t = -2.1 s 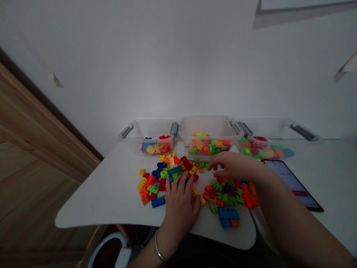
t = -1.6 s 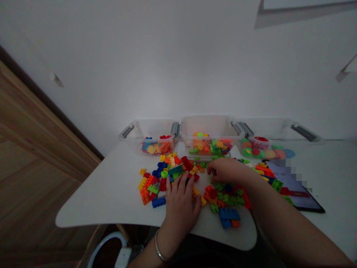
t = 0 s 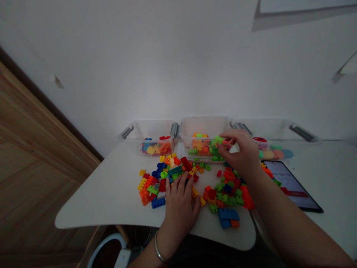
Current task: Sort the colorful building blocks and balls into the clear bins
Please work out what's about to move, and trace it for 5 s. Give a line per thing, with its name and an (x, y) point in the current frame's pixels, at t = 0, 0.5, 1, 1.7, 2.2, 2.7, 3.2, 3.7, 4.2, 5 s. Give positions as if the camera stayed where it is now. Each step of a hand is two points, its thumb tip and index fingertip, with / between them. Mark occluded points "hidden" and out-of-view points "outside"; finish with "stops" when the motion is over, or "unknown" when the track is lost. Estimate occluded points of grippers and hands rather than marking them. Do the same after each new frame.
small lime green block: (208, 167) (208, 167) (208, 167) (207, 176) (207, 173) (238, 127) hidden hidden hidden hidden
blue and orange block assembly: (228, 217) (228, 217) (228, 217) (228, 217) (228, 217) (228, 217) (228, 217) (228, 217) (228, 217) (217, 190)
right hand: (219, 144)/(217, 138) (220, 137)/(222, 133) (217, 141)/(215, 136) (211, 174)/(206, 171) (210, 174)/(205, 170) (233, 132)/(236, 124) (220, 136)/(220, 128) (226, 135)/(223, 133) (219, 192)/(210, 178) (211, 188)/(206, 171)

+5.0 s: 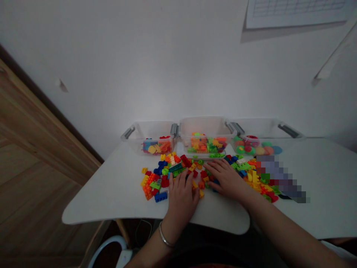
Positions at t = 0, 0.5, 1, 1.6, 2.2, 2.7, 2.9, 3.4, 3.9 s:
small yellow block: hidden hidden hidden hidden hidden (220, 144) (220, 126) hidden hidden
left hand: (195, 186)/(194, 173) (195, 186)/(196, 175) (195, 187)/(198, 177) (193, 186)/(196, 172) (204, 167)/(205, 161) (200, 175)/(201, 167) (198, 168)/(200, 159) (196, 174)/(196, 168) (193, 173)/(190, 165)
right hand: (209, 181)/(204, 166) (213, 178)/(210, 167) (204, 170)/(204, 166) (205, 168)/(203, 164) (208, 167)/(206, 163) (221, 148)/(220, 142) (222, 128)/(220, 125) (212, 130)/(213, 136) (205, 160)/(200, 155)

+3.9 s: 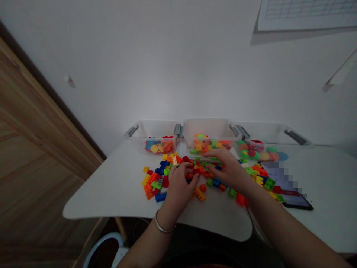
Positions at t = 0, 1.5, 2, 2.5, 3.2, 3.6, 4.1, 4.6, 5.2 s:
small dark blue block: hidden hidden (218, 168) (217, 167) (232, 126) (207, 145) stops
small lime green block: hidden hidden hidden hidden hidden hidden (220, 166) (221, 167) (244, 124)
left hand: (195, 175)/(193, 167) (200, 187)/(195, 170) (199, 189)/(194, 172) (198, 187)/(195, 172) stops
right hand: (208, 163)/(203, 157) (218, 135)/(218, 137) (223, 138)/(220, 135) (218, 169)/(219, 167) (232, 131)/(232, 124) (221, 137)/(220, 138) (226, 164)/(223, 162) (224, 175)/(225, 171) (240, 128)/(245, 125)

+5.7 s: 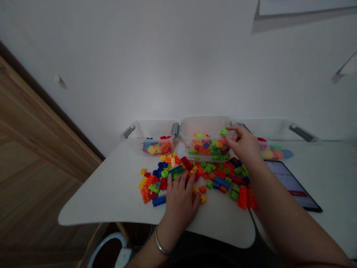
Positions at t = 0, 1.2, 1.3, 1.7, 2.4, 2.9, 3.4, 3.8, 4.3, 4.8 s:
right hand: (224, 136)/(227, 131) (216, 170)/(220, 167) (216, 170)/(219, 167) (217, 171)/(218, 168) (237, 129)/(241, 124) (230, 133)/(232, 125) (230, 134)/(228, 129) (217, 166)/(211, 163) (217, 167)/(214, 166) (218, 167)/(215, 165)

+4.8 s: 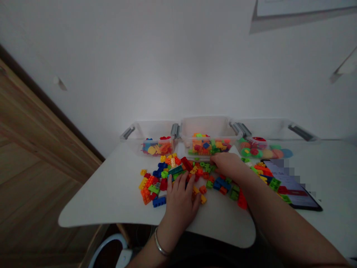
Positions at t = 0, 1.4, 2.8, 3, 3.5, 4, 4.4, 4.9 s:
small lime green block: (213, 163) (219, 144) hidden hidden hidden hidden hidden hidden
small lime green block: hidden (207, 168) (208, 168) (208, 168) (218, 143) (217, 128) hidden hidden
right hand: (218, 167)/(214, 165) (222, 136)/(222, 130) (215, 168)/(208, 164) (215, 168)/(208, 165) (217, 148)/(212, 142) (217, 132)/(218, 128) (213, 136)/(211, 136) (215, 162)/(211, 160)

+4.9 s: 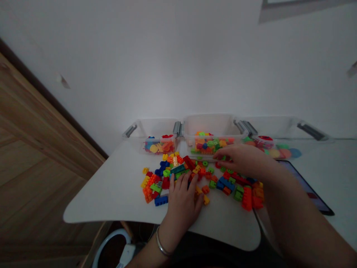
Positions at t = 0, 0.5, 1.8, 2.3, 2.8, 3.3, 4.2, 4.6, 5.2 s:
small lime green block: (211, 170) (210, 169) (219, 132) hidden hidden hidden hidden hidden hidden
small orange block: (208, 176) (208, 176) (208, 176) (208, 176) (208, 176) (209, 171) (234, 125) hidden hidden
right hand: (219, 161)/(215, 159) (213, 166)/(208, 169) (225, 135)/(225, 129) (224, 135)/(223, 130) (210, 171)/(208, 170) (210, 173)/(210, 172) (232, 129)/(234, 123) (227, 134)/(226, 128) (210, 155)/(206, 154)

